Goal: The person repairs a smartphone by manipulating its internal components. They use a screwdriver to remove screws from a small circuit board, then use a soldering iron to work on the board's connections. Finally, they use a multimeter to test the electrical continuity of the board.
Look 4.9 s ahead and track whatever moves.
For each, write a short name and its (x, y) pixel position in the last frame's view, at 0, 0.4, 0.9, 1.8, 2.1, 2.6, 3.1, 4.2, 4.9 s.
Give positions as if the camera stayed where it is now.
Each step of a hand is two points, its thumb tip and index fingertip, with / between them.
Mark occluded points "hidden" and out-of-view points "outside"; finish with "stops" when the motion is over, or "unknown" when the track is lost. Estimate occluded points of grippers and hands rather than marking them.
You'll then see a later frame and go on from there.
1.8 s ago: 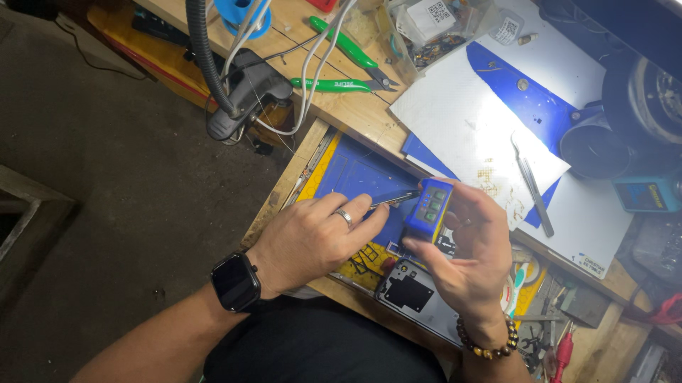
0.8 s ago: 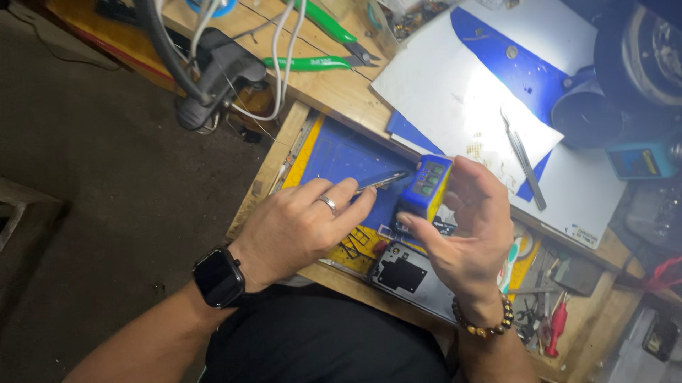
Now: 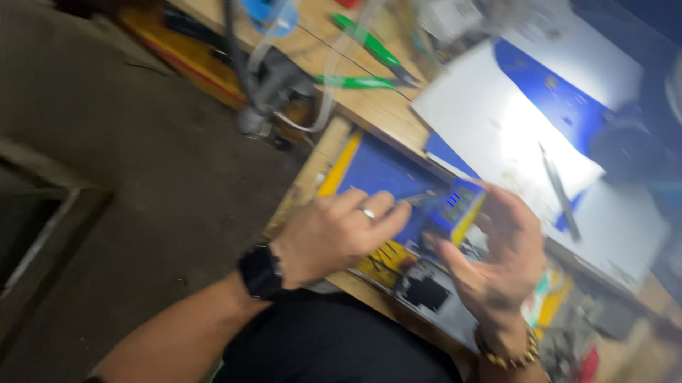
right hand: (436, 239)/(495, 190) (431, 239)/(491, 196) (426, 237)/(486, 187) (420, 233)/(483, 182) (414, 238)/(472, 185) (423, 226)/(484, 180) (413, 235)/(472, 187) (413, 233)/(471, 188) (416, 227)/(478, 185)

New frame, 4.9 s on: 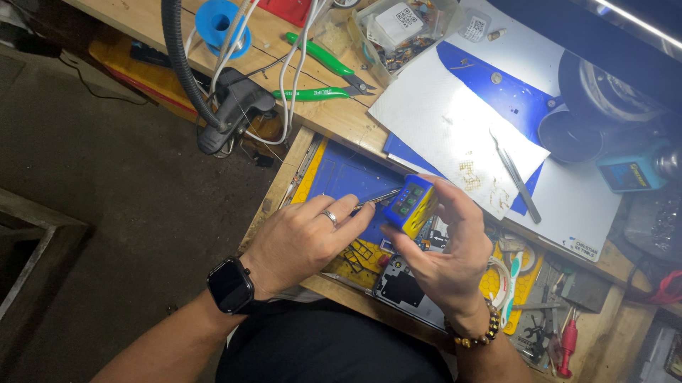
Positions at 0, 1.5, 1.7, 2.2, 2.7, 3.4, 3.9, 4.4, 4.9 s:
right hand: (387, 227)/(438, 180) (376, 239)/(427, 187) (383, 236)/(434, 183) stops

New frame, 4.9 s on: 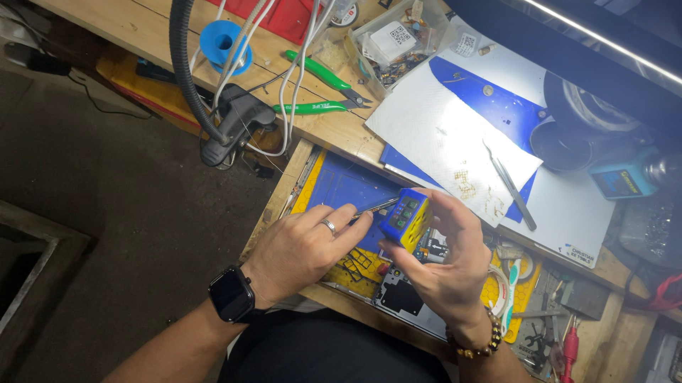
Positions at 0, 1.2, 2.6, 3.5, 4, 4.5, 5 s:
dark metal tweezers: (371, 210) (370, 209) (373, 211) (401, 204) (397, 212) (385, 210) (382, 215)
left hand: (345, 236)/(364, 212) (344, 237)/(364, 213) (349, 235)/(369, 214) (377, 224)/(403, 211) (374, 229)/(402, 217) (352, 239)/(381, 211) (349, 244)/(375, 217)
right hand: (386, 245)/(435, 191) (382, 244)/(432, 192) (411, 245)/(441, 203) unknown

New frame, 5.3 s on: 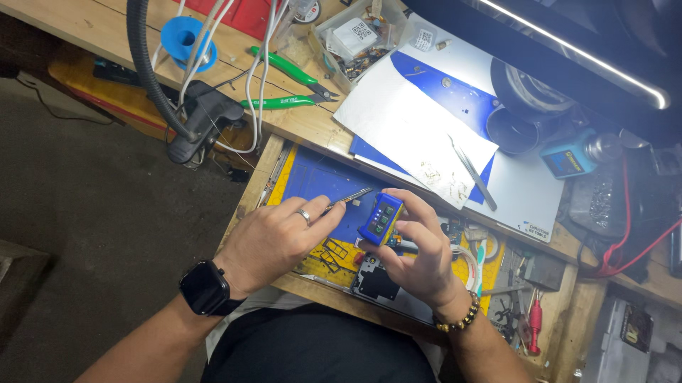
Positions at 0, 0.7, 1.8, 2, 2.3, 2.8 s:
right hand: (361, 244)/(399, 220) (373, 232)/(395, 204) (540, 203)/(600, 176) (540, 199)/(599, 173) (541, 213)/(615, 195) (346, 23)/(346, 4)

